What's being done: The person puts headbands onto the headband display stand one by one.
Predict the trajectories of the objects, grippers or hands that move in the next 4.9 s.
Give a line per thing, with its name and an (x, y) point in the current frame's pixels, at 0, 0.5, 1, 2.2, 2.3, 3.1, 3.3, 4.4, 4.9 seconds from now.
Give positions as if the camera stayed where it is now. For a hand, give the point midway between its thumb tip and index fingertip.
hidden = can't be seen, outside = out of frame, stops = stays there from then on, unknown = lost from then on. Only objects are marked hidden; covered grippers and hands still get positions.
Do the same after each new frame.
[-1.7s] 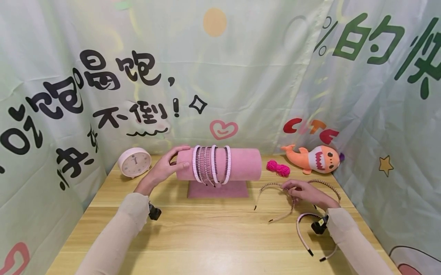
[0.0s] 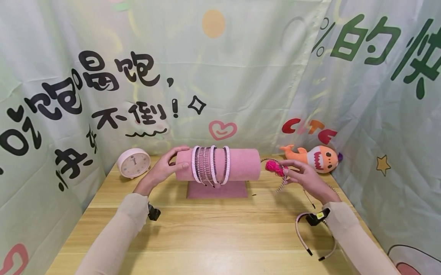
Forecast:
thin pink toothed headband: (283, 171) (276, 164) (268, 159) (258, 161) (257, 161) (243, 162) (240, 161) (233, 162) (233, 162)
right hand: (285, 168) (279, 159) (271, 154) (263, 155) (262, 155) (247, 156) (244, 156) (237, 156) (253, 153)

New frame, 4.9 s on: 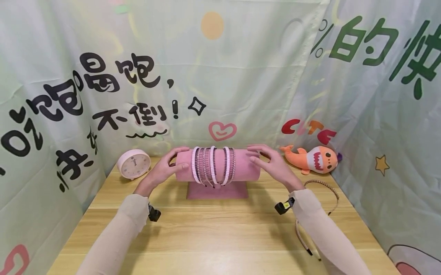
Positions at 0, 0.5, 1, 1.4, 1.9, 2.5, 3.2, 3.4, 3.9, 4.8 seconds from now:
pale pink headband with black teeth and tips: (297, 225) (297, 225) (297, 225) (297, 225) (314, 215) (314, 215) (314, 212) (313, 208) (308, 205) (303, 196)
right hand: (252, 154) (284, 165) (303, 187) (311, 205) (313, 214) (317, 216) (316, 215) (314, 211) (307, 204) (302, 193)

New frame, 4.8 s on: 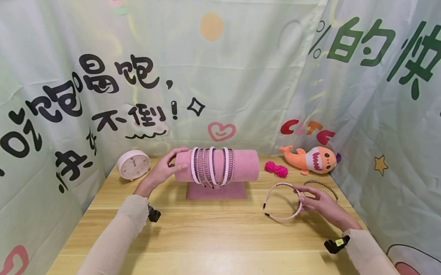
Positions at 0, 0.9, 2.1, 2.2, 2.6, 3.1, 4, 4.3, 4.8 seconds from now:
pale pink headband with black teeth and tips: (299, 195) (288, 179) (268, 163) (266, 163) (264, 162) (259, 161) (257, 162) (253, 162) (245, 162)
right hand: (301, 193) (289, 174) (268, 157) (267, 157) (265, 154) (260, 153) (261, 158) (256, 158) (248, 156)

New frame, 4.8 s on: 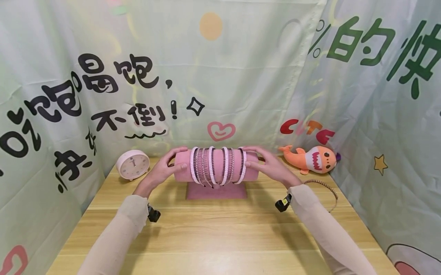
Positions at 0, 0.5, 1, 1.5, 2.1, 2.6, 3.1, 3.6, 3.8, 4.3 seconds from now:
right hand: (248, 156) (242, 156) (240, 157) (252, 155) (283, 157) (314, 163) (333, 174) (336, 182) (336, 185) (334, 189)

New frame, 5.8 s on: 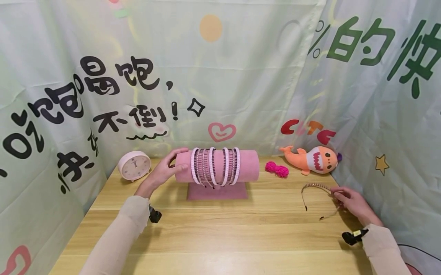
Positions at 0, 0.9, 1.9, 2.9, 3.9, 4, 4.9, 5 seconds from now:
thin pink toothed headband: (327, 189) (328, 193) (328, 195) (326, 196) (314, 186) (312, 186) (288, 163) (285, 162)
right hand: (340, 192) (337, 195) (334, 196) (329, 189) (317, 178) (314, 177) (291, 158) (288, 157)

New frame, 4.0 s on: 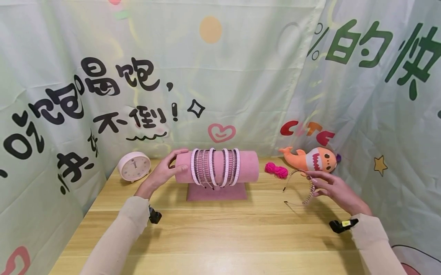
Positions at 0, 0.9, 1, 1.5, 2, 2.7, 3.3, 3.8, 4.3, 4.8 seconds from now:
thin pink toothed headband: (312, 185) (290, 163) (286, 162) (272, 162) (260, 163) (258, 164) (256, 164) (252, 164) (245, 164) (243, 164)
right hand: (314, 178) (291, 158) (287, 158) (273, 156) (262, 155) (257, 157) (260, 157) (257, 158) (250, 158) (247, 157)

